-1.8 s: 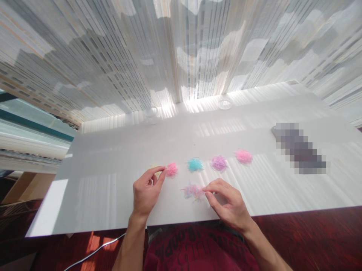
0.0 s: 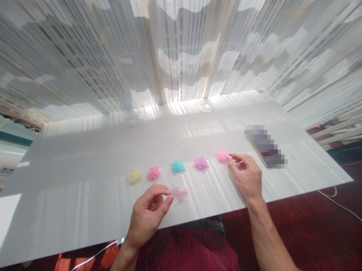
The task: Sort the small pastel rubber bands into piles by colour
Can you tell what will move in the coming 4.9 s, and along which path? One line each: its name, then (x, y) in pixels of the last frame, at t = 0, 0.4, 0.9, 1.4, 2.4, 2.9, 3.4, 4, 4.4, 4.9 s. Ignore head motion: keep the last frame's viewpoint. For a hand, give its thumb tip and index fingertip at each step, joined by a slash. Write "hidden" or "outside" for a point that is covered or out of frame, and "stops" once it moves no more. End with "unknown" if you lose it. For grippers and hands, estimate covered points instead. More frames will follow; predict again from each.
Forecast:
hot pink rubber band: hidden hidden hidden (182, 194) (166, 190) (145, 174) (151, 172) hidden hidden hidden
left hand: (169, 197)/(170, 196) (172, 200)/(175, 198) (174, 199)/(177, 194) (177, 199)/(179, 194) (163, 192)/(165, 192) (142, 177)/(144, 176) (149, 175)/(150, 174) (173, 196)/(175, 190) (168, 194)/(172, 190) (171, 193)/(172, 193)
right hand: (229, 158)/(228, 156) (220, 176)/(218, 175) (188, 192)/(183, 189) (188, 194)/(183, 193) (186, 193)/(181, 191) (189, 192)/(185, 191) (189, 191)/(185, 191) (187, 194)/(182, 191) stops

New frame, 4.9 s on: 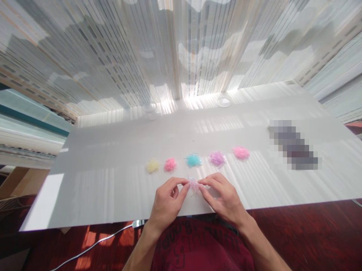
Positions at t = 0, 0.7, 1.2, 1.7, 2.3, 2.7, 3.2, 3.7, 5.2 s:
turquoise rubber band: hidden (197, 183) (201, 160) (195, 153) hidden hidden hidden hidden hidden
light pink rubber band: hidden hidden hidden hidden (190, 185) (191, 186) (195, 183) (246, 155) (177, 163)
left hand: (188, 184)/(189, 185) (186, 184)/(186, 185) (179, 184)/(179, 185) (177, 184)/(179, 184) (185, 186)/(186, 187) (188, 187)/(189, 188) (185, 187)/(187, 187) (176, 184)/(176, 184) (166, 187)/(166, 187)
right hand: (202, 187)/(197, 184) (199, 184)/(197, 185) (204, 161)/(201, 162) (197, 155)/(195, 156) (193, 189)/(190, 186) (195, 189)/(192, 188) (200, 183)/(198, 184) (248, 157)/(248, 156) (182, 162)/(181, 164)

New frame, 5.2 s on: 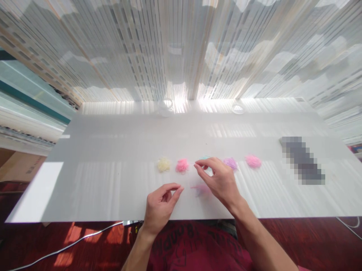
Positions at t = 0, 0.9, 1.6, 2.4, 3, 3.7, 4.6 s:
light pink rubber band: (195, 165) (261, 164) (261, 163) hidden hidden hidden hidden
yellow rubber band: hidden hidden hidden (213, 198) (207, 196) (179, 179) (163, 159)
left hand: (181, 189)/(180, 189) (183, 189)/(179, 188) (184, 189)/(180, 187) (214, 198)/(210, 196) (205, 196)/(203, 195) (177, 182)/(175, 180) (162, 160)/(159, 159)
right hand: (200, 164)/(198, 167) (262, 164)/(259, 167) (266, 163)/(262, 164) (218, 201)/(215, 199) (213, 198)/(210, 201) (222, 191)/(218, 192) (228, 187)/(224, 188)

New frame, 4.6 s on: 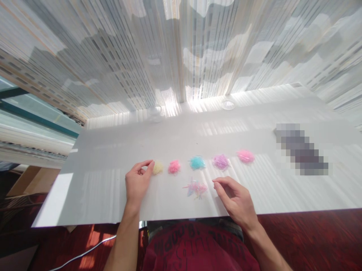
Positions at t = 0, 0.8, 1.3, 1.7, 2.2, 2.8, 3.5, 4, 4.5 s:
yellow rubber band: hidden hidden hidden hidden (195, 189) (195, 185) (155, 161) hidden hidden
left hand: (153, 163)/(152, 163) (190, 193)/(192, 187) (189, 191)/(190, 190) (189, 194)/(189, 193) (187, 192)/(187, 192) (186, 193)/(187, 193) (174, 193)/(177, 192) (177, 194)/(178, 193) (188, 192)/(190, 190)
right hand: (215, 184)/(212, 185) (207, 190)/(204, 188) (204, 192)/(201, 188) (197, 195)/(192, 187) (198, 192)/(195, 191) (197, 186)/(195, 187) (159, 160)/(157, 163) (177, 183)/(175, 185) (192, 195)/(191, 193)

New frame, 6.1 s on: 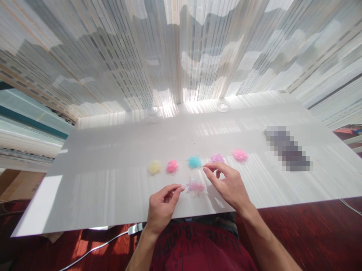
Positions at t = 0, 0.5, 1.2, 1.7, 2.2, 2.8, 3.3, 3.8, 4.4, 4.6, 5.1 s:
turquoise rubber band: (203, 167) (198, 155) hidden hidden hidden hidden hidden hidden hidden hidden hidden
pink rubber band: hidden hidden hidden (196, 188) (198, 189) (242, 160) (241, 160) (240, 160) (175, 167) (174, 168) hidden
left hand: (180, 189)/(181, 187) (180, 189)/(181, 188) (181, 189)/(183, 188) (192, 191)/(195, 189) (192, 191)/(195, 189) (182, 190)/(182, 189) (181, 189)/(182, 188) (181, 189)/(182, 189) (172, 189)/(174, 189) stops
right hand: (205, 168)/(203, 170) (201, 154)/(198, 156) (200, 179)/(195, 177) (199, 189)/(198, 190) (200, 190)/(200, 191) (244, 160)/(244, 161) (242, 160)/(242, 161) (241, 159)/(242, 161) (177, 168)/(175, 171) (177, 168)/(175, 171) (219, 163)/(219, 163)

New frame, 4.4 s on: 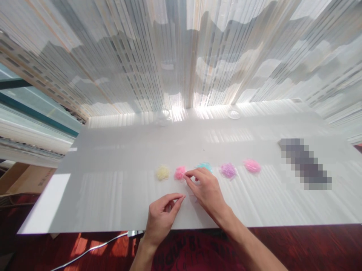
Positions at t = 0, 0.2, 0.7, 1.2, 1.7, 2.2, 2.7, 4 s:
pale pastel rubber band: hidden hidden hidden hidden (236, 171) (240, 170) (220, 196) (208, 177)
left hand: (182, 198)/(183, 197) (182, 197)/(183, 197) (181, 199)/(183, 198) (183, 193)/(179, 193) (180, 193)/(178, 192) (183, 192)/(180, 192) (215, 200)/(214, 194) (206, 178)/(207, 178)
right hand: (186, 176)/(184, 178) (186, 175)/(184, 178) (232, 174)/(231, 173) (239, 175)/(238, 174) (239, 174)/(238, 173) (242, 173)/(242, 172) (225, 200)/(219, 194) (235, 187)/(229, 186)

